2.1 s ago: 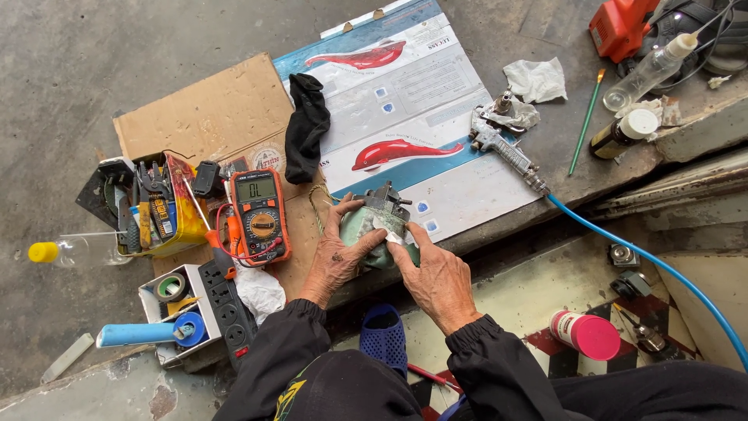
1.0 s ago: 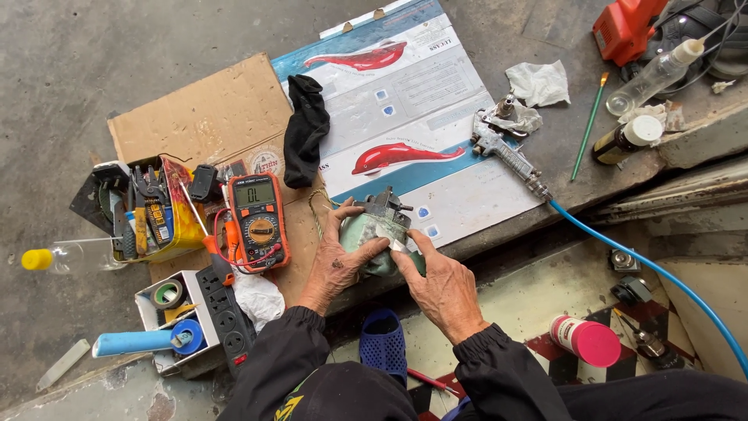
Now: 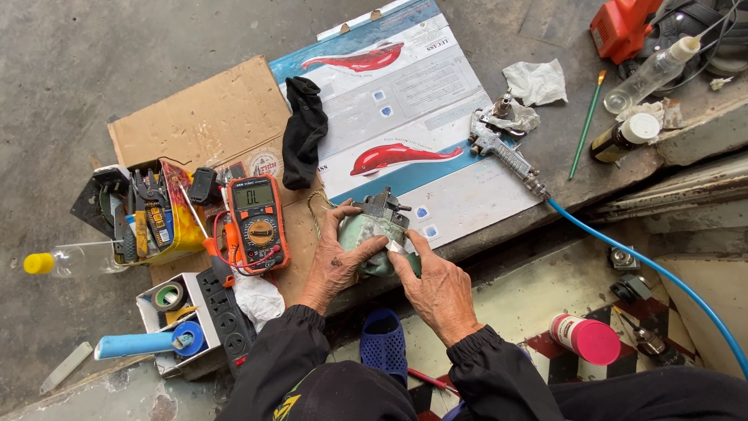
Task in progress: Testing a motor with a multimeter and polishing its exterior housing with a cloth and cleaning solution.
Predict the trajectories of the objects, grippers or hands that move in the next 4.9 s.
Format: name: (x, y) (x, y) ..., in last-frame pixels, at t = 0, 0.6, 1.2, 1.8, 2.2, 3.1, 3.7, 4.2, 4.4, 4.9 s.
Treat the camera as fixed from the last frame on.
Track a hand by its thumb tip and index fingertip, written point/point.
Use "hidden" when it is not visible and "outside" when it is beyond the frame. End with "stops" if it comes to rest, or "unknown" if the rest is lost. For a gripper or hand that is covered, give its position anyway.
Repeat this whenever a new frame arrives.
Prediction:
green-handled knife: (401, 250) (401, 248) (404, 253) (402, 252) (403, 248) (415, 244) (459, 241) (450, 256) (430, 255) (405, 255)
left hand: (387, 240)/(359, 213) (388, 236)/(359, 213) (388, 247)/(359, 215) (387, 242)/(356, 206) (388, 238)/(356, 206) (392, 236)/(360, 205) (390, 259)/(345, 219) (404, 261)/(349, 216) (396, 263)/(353, 210) (389, 247)/(362, 204)
right hand: (391, 255)/(406, 235) (391, 252)/(406, 234) (396, 258)/(409, 239) (393, 257)/(409, 240) (393, 253)/(409, 235) (401, 249)/(416, 230) (445, 255)/(469, 241) (449, 257)/(436, 267) (430, 262)/(422, 259) (402, 261)/(417, 229)

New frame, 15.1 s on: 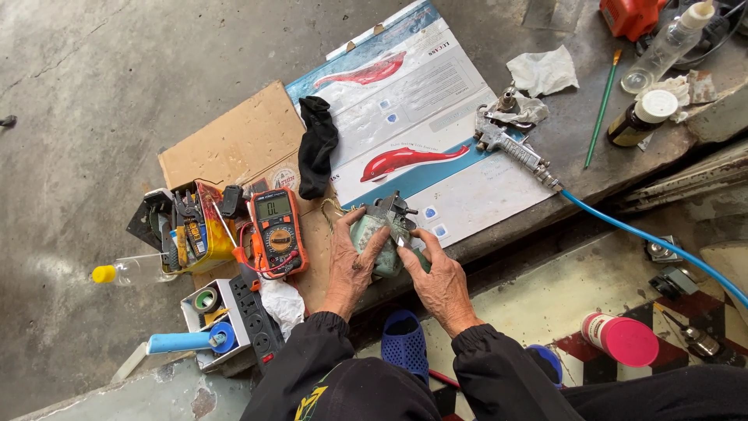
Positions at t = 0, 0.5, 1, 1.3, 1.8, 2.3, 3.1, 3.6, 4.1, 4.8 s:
left hand: (390, 231)/(365, 211) (386, 230)/(365, 208) (392, 230)/(367, 211) (392, 229)/(366, 211) (361, 218)/(344, 207) (310, 219)/(291, 204) (396, 237)/(365, 201) (393, 236)/(364, 201) (394, 233)/(360, 201) (395, 231)/(359, 205)

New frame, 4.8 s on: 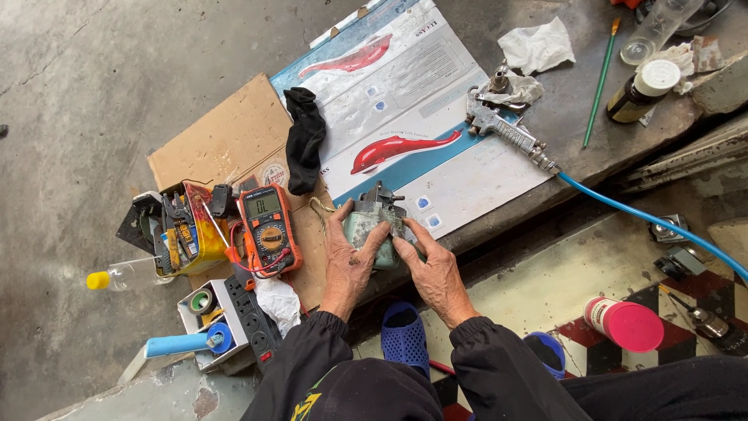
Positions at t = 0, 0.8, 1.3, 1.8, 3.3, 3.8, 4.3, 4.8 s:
green-handled knife: (401, 237) (402, 242) (401, 241) (402, 238) (401, 239) (400, 237) (422, 228) (428, 241)
left hand: (388, 226)/(351, 200) (383, 226)/(347, 196) (384, 226)/(347, 196) (389, 226)/(349, 197) (380, 230)/(356, 200) (382, 229)/(356, 202) (405, 248)/(343, 204) (395, 245)/(347, 198)
right hand: (396, 239)/(402, 219) (395, 243)/(400, 221) (395, 243)/(401, 220) (396, 239)/(400, 217) (394, 241)/(405, 225) (395, 244)/(405, 225) (413, 235)/(423, 232) (419, 250)/(428, 240)

